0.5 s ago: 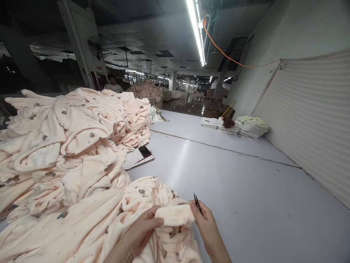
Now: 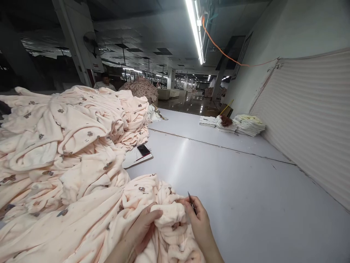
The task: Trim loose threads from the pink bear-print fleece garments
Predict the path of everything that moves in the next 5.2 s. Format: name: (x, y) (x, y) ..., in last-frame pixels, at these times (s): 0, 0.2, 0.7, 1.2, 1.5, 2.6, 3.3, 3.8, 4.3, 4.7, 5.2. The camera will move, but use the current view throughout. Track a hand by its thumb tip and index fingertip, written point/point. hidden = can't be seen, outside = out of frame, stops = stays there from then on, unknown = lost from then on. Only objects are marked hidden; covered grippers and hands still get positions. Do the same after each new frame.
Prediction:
black thread snips: (192, 204) (195, 219) (192, 223) (182, 227) (187, 226) (181, 221) (185, 215) (182, 244) (176, 226) (181, 241) (183, 239)
pink bear-print fleece garment: (137, 218) (139, 215) (140, 215) (138, 215) (138, 216) (140, 210) (138, 210) (134, 217) stops
left hand: (164, 212)/(168, 207) (165, 216)/(168, 208) (170, 218)/(173, 216) (169, 215)/(172, 214) (169, 216)/(173, 215) (169, 210)/(174, 200) unknown
right hand: (187, 202)/(185, 205) (185, 213)/(183, 209) (185, 223)/(184, 220) (179, 226)/(175, 221) (183, 224)/(179, 217) (180, 220)/(177, 212) (177, 216)/(179, 217) (174, 237)/(176, 229) (174, 226)/(173, 229) (180, 243)/(175, 232) (180, 238)/(175, 233)

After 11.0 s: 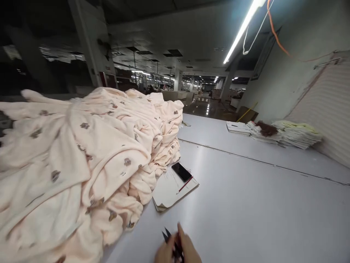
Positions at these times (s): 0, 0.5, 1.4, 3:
black thread snips: (173, 243) (159, 187) (162, 187) hidden
red pen: (185, 185) (184, 181) (176, 177) hidden
bundle of pink bear-print fleece garments: (77, 161) (77, 161) (77, 161) (61, 141)
left hand: (176, 233)/(176, 228) (160, 188)/(159, 185) (160, 190)/(162, 187) (51, 126)/(59, 114)
right hand: (180, 240)/(181, 225) (184, 181)/(185, 183) (172, 175)/(171, 180) (17, 142)/(42, 139)

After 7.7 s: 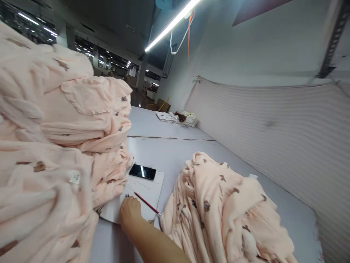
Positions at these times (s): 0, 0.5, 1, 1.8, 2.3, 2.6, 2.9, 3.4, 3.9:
black thread snips: (129, 197) (205, 180) outside outside (316, 257) outside outside hidden hidden
bundle of pink bear-print fleece garments: (221, 216) (221, 216) (221, 216) (236, 229) (233, 242) outside outside outside outside
right hand: (121, 212)/(124, 204) (210, 184)/(205, 180) outside/(341, 262) outside/(307, 259) (325, 257)/(298, 241) outside outside unknown

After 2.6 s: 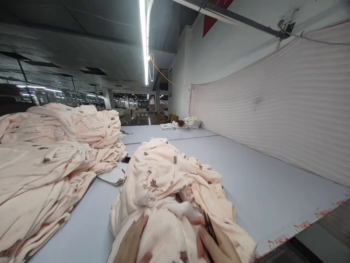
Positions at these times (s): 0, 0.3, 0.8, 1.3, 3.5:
black thread snips: (209, 227) outside outside outside outside
bundle of pink bear-print fleece garments: (170, 201) (165, 210) (164, 212) (164, 207) hidden
right hand: (201, 221)/(193, 219) outside outside/(179, 262) outside/(184, 262) outside

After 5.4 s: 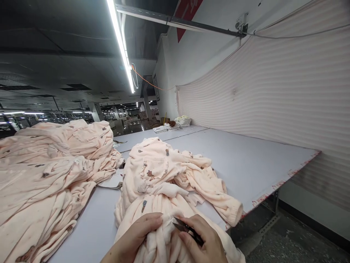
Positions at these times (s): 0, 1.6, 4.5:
black thread snips: (188, 230) (205, 244) (215, 229)
bundle of pink bear-print fleece garments: (167, 194) (170, 205) (166, 199)
right hand: (183, 232)/(177, 220) (198, 243)/(196, 245) (213, 235)/(210, 240)

